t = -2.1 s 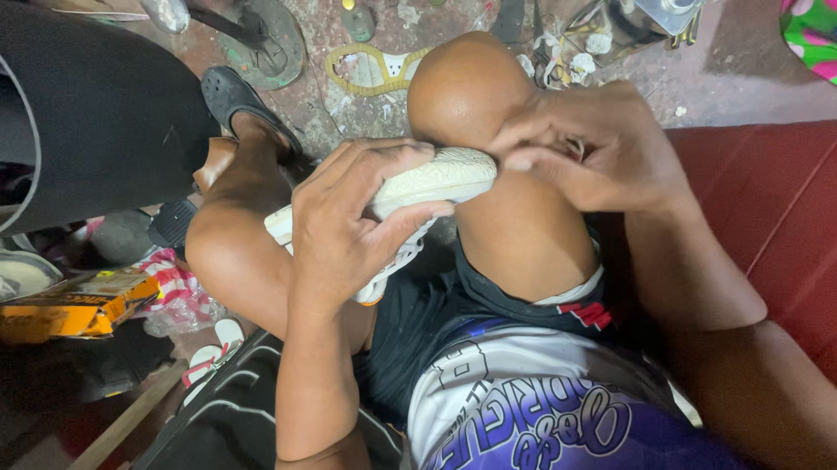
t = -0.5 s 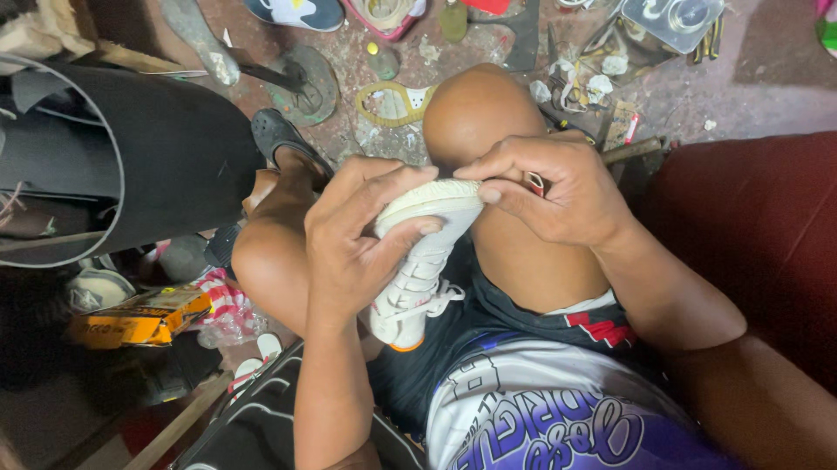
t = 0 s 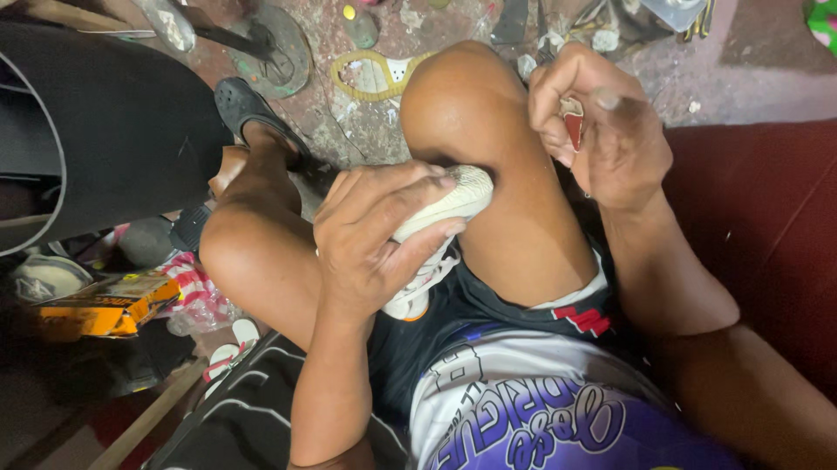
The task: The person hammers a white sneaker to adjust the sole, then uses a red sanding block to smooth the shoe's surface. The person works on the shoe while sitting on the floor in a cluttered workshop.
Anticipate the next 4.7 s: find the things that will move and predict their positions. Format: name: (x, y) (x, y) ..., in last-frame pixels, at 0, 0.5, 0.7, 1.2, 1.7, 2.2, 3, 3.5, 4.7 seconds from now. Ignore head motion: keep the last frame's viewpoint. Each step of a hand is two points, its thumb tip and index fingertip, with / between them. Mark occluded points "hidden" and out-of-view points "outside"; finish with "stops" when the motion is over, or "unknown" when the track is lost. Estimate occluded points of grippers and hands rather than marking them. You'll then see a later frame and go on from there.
white sneaker: (425, 235) (403, 237) stops
small red sandpaper piece: (573, 127) (516, 172) (512, 190) (496, 200) (489, 196) (495, 199) (492, 158) (478, 167) (487, 175)
right hand: (587, 92)/(547, 121) (507, 190)/(510, 169) (500, 206)/(506, 185) (491, 211)/(487, 198) (479, 203)/(482, 188) (485, 201)/(481, 194) (479, 200)/(468, 155) (458, 207)/(457, 162) (456, 201)/(478, 175)

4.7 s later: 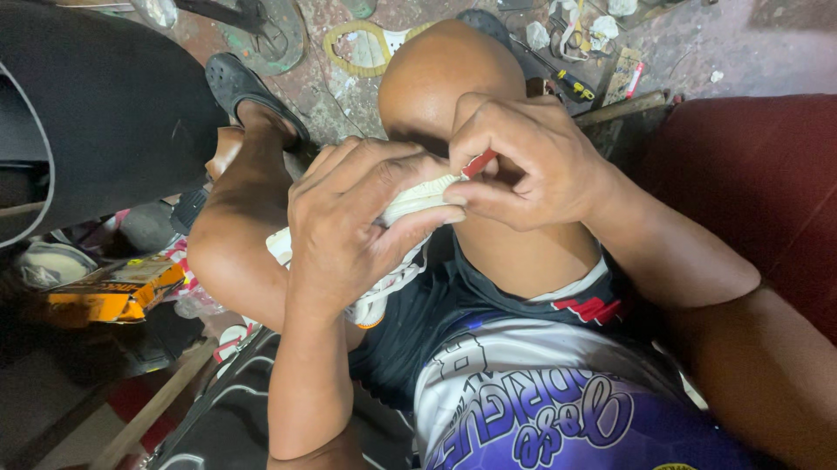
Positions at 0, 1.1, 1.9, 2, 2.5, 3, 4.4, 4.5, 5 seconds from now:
white sneaker: (390, 235) (391, 234) (383, 242) (384, 240) (388, 236) (387, 235) (373, 243) stops
small red sandpaper piece: (480, 162) (516, 152) (499, 177) (492, 177) (520, 144) (511, 162) (475, 176) (475, 171) (503, 169)
left hand: (461, 214)/(430, 168) (457, 218)/(427, 163) (457, 218)/(422, 170) (458, 218)/(424, 173) (460, 222)/(425, 168) (456, 214)/(434, 168) (448, 219)/(419, 174) (447, 223)/(416, 178) (445, 221)/(418, 167)
right hand: (447, 191)/(469, 162) (486, 188)/(476, 166) (469, 197)/(468, 177) (461, 198)/(468, 178) (477, 178)/(490, 154) (486, 194)/(485, 171) (443, 202)/(462, 180) (438, 199)/(461, 178) (452, 190)/(462, 172)

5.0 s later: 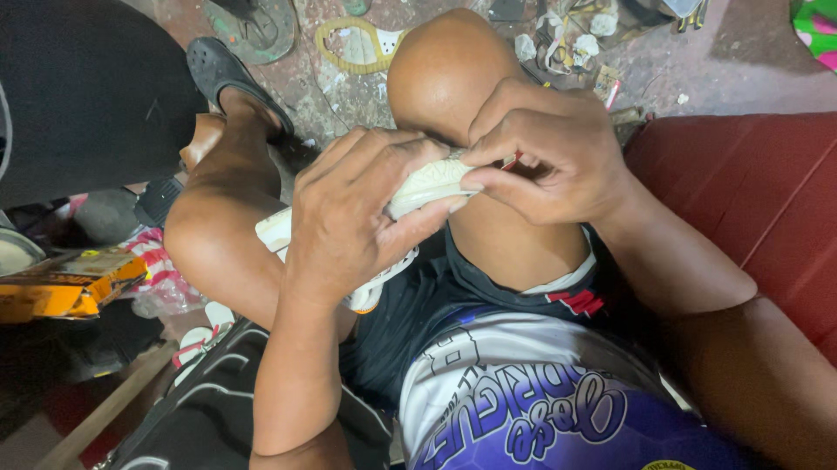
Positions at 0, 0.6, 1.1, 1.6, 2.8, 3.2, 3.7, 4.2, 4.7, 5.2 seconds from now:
small red sandpaper piece: (513, 159) (494, 165) (548, 143) (502, 174) (504, 155) (522, 163) (487, 177) (484, 170) (488, 163) (507, 163)
right hand: (460, 179)/(472, 159) (448, 186)/(470, 164) (492, 167)/(489, 147) (448, 190)/(473, 166) (456, 172)/(480, 162) (478, 195)/(484, 176) (455, 197)/(487, 178) (445, 191)/(472, 174) (442, 193)/(465, 171) (481, 190)/(471, 167)

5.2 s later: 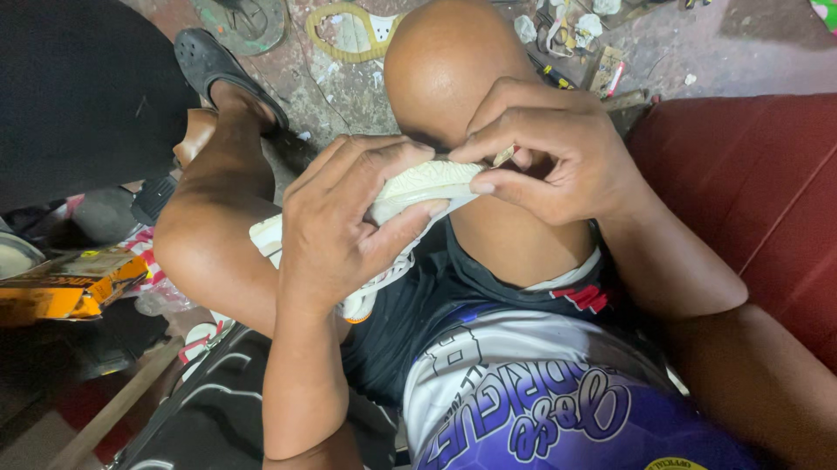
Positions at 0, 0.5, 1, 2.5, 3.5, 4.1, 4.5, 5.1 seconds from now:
white sneaker: (379, 225) (375, 229) (371, 230) (359, 238) (382, 227) (384, 226) (389, 228) (392, 219)
small red sandpaper piece: (504, 155) (478, 157) (485, 159) (447, 157) (491, 138) (485, 153) (521, 160) (518, 136)
left hand: (438, 206)/(417, 150) (446, 213)/(420, 157) (445, 212)/(421, 158) (430, 212)/(408, 157) (431, 204)/(410, 151) (434, 203)/(410, 153) (431, 207)/(410, 154) (436, 225)/(410, 160)
right hand: (476, 184)/(466, 160) (434, 189)/(472, 167) (453, 193)/(472, 171) (413, 195)/(449, 163) (453, 187)/(460, 147) (443, 179)/(471, 158) (481, 189)/(476, 161) (486, 171)/(475, 141)

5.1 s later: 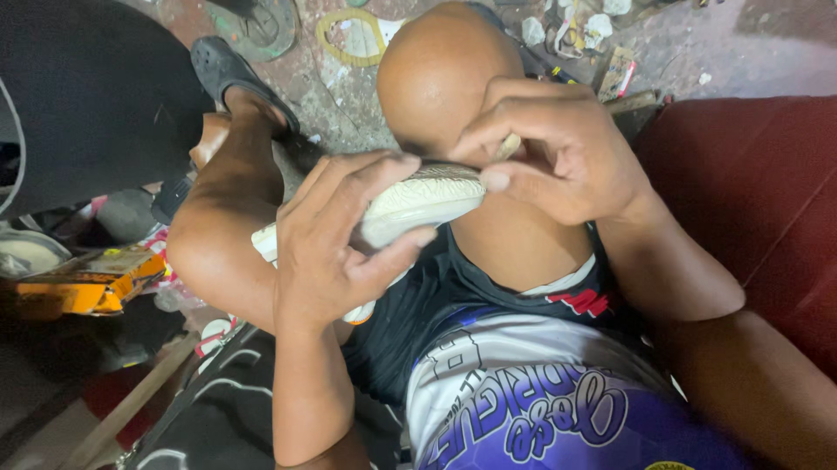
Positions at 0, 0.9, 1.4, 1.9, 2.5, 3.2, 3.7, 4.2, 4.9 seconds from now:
white sneaker: (385, 230) (383, 227) (377, 241) (379, 256) (373, 287) (412, 255) (403, 260) (409, 230) (384, 222)
small red sandpaper piece: (509, 146) (512, 157) (499, 180) (424, 198) (375, 238) (467, 180) (518, 159) (532, 145) (512, 159)
left hand: (428, 234)/(400, 173) (439, 210)/(412, 162) (362, 206)/(347, 149) (280, 176)/(331, 134) (292, 177)/(336, 166) (335, 175)/(366, 137) (414, 212)/(393, 166) (436, 178)/(421, 131) (459, 188)/(439, 135)
right hand: (478, 181)/(466, 152) (479, 183)/(464, 159) (504, 209)/(433, 159) (448, 176)/(352, 179) (385, 256)/(327, 227) (425, 186)/(428, 169) (473, 184)/(469, 161) (483, 162)/(485, 142) (459, 164)/(494, 158)

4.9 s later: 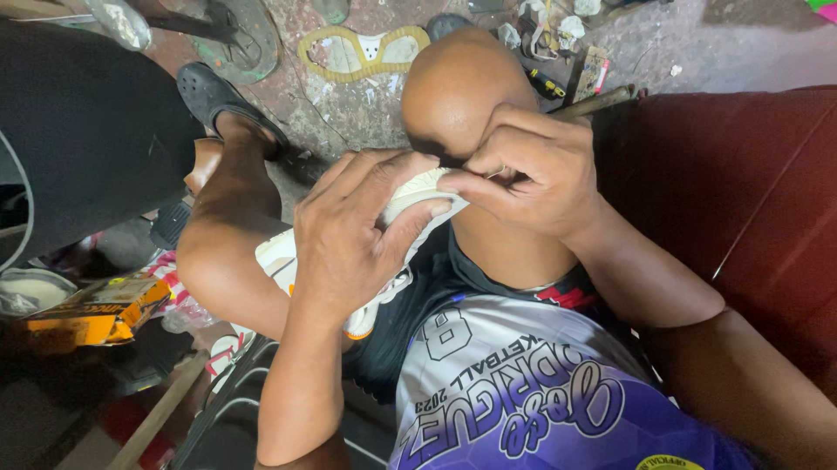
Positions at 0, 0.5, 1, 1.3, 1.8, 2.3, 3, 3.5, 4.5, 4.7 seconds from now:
small red sandpaper piece: (497, 171) (497, 168) (471, 170) (485, 168) (488, 176) (497, 183) (475, 178) (498, 147) (480, 162) (494, 142)
right hand: (447, 179)/(479, 171) (477, 184)/(478, 167) (444, 184)/(455, 163) (469, 189)/(461, 166) (491, 160)/(473, 144) (485, 200)/(489, 179) (465, 187)/(462, 172) (479, 160)/(473, 148) (447, 177)/(448, 164) (491, 156)/(471, 136)

